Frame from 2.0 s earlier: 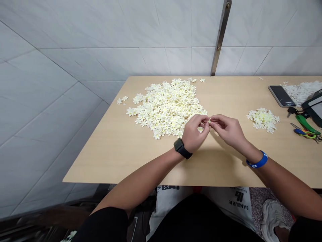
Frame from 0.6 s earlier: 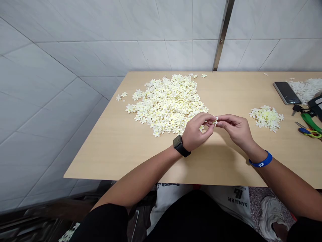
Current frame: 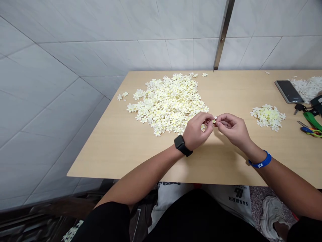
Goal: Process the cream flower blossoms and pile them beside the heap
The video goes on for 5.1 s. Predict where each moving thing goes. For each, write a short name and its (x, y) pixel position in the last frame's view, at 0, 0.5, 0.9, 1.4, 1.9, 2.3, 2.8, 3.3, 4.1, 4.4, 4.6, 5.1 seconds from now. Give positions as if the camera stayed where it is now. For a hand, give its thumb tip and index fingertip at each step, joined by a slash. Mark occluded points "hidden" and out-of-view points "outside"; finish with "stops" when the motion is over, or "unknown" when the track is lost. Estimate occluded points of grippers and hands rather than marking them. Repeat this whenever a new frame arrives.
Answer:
cream flower blossom: (214, 121) (214, 121) (214, 120) (214, 120) (239, 107) hidden hidden hidden hidden hidden hidden hidden
left hand: (211, 123)/(215, 121) (209, 120)/(212, 119) (210, 119)/(212, 118) (208, 119)/(209, 117) (202, 115)/(204, 112) (204, 117)/(208, 115) (210, 121)/(213, 120) (214, 122)/(217, 120) (213, 123)/(217, 120) (219, 124)/(217, 121) (217, 123)/(218, 122) (208, 117)/(210, 117)
right hand: (213, 124)/(217, 123) (214, 125)/(217, 125) (214, 124)/(218, 125) (214, 123)/(218, 125) (239, 110)/(244, 112) (284, 103)/(286, 107) (212, 121)/(213, 120) (216, 122)/(217, 121) (217, 121)/(217, 121) (216, 121)/(216, 123) stops

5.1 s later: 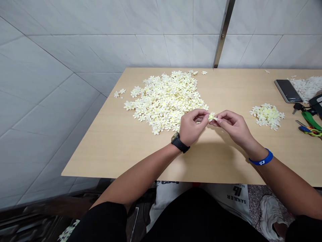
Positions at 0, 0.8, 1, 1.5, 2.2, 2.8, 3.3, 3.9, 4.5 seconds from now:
cream flower blossom: hidden hidden (212, 116) (214, 116) (218, 119) stops
left hand: (208, 115)/(210, 116) (207, 114)/(208, 114) (208, 116)/(210, 116) (213, 120)/(216, 118) (214, 123)/(218, 121) (215, 123)/(218, 121) (216, 123)/(217, 122) (216, 123)/(219, 122) (216, 121)/(217, 117)
right hand: (215, 119)/(218, 122) (274, 109)/(274, 112) (218, 126)/(217, 126) (215, 120)/(216, 118) (218, 120)/(218, 120) (219, 121)/(218, 122) (218, 122)/(218, 124) (218, 122)/(220, 123) (215, 125)/(218, 122)

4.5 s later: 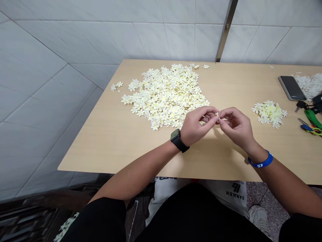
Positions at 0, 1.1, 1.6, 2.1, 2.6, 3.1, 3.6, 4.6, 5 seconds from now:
left hand: (218, 118)/(218, 113) (217, 121)/(222, 119) (218, 121)/(222, 119) (218, 121)/(223, 119) (218, 121)/(222, 118) (218, 120)/(222, 119) (217, 121)/(223, 119) (215, 115)/(215, 118) (215, 116)/(215, 118)
right hand: (216, 121)/(219, 119) (218, 119)/(217, 118) (220, 118)/(217, 118) (219, 118)/(217, 118) (219, 118)/(217, 118) (219, 118)/(217, 119) (220, 116)/(220, 119) stops

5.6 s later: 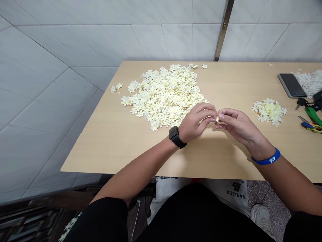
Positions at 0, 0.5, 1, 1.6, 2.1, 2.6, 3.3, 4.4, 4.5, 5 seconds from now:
cream flower blossom: (217, 119) (218, 120) (220, 113) (218, 118) (217, 118) (218, 117) (214, 116) (263, 99) hidden hidden
left hand: (215, 118)/(217, 121) (215, 119)/(215, 122) (210, 112)/(207, 113) (220, 119)/(215, 120) (220, 122)/(215, 122) (214, 121)/(213, 120) (213, 118)/(205, 127) (211, 116)/(212, 112) (212, 117)/(213, 116) (211, 120)/(212, 122)
right hand: (217, 116)/(219, 118) (218, 118)/(220, 117) (221, 113)/(223, 112) (218, 116)/(220, 112) (216, 121)/(217, 116) (216, 119)/(219, 120) (216, 117)/(217, 117) (266, 97)/(264, 98) (277, 98)/(274, 100) (276, 108)/(272, 107)

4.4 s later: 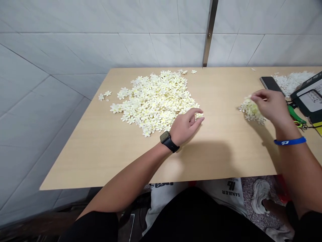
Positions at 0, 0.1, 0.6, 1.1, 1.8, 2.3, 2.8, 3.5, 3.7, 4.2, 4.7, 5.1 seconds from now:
left hand: (202, 118)/(203, 115) (203, 119)/(204, 118) (203, 122)/(204, 124) (202, 122)/(203, 124) (202, 122)/(204, 125) (192, 117)/(198, 109) (200, 120)/(206, 110) (198, 114)/(199, 115) (198, 115)/(200, 115) (202, 116)/(205, 114) (204, 119)/(206, 114) (202, 116)/(206, 114)
right hand: (251, 98)/(249, 99) (261, 98)/(259, 100) (261, 107)/(258, 107) (252, 109)/(254, 105) (257, 107)/(256, 104) (203, 125)/(201, 127) (197, 117)/(197, 119) (208, 113)/(210, 115) (203, 118)/(201, 119) (204, 118)/(204, 116) stops

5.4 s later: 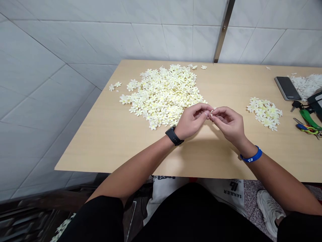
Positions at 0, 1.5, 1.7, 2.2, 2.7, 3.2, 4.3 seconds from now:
left hand: (211, 112)/(213, 112) (211, 114)/(214, 114) (211, 114)/(214, 115) (213, 115)/(216, 113) (215, 120)/(215, 115) (213, 117)/(211, 118) (210, 116)/(211, 118)
right hand: (210, 117)/(212, 115) (213, 117)/(212, 116) (213, 117)/(212, 117) (215, 116)/(213, 118) (217, 116)/(215, 120) (212, 115)/(211, 115) (215, 117)/(210, 118)

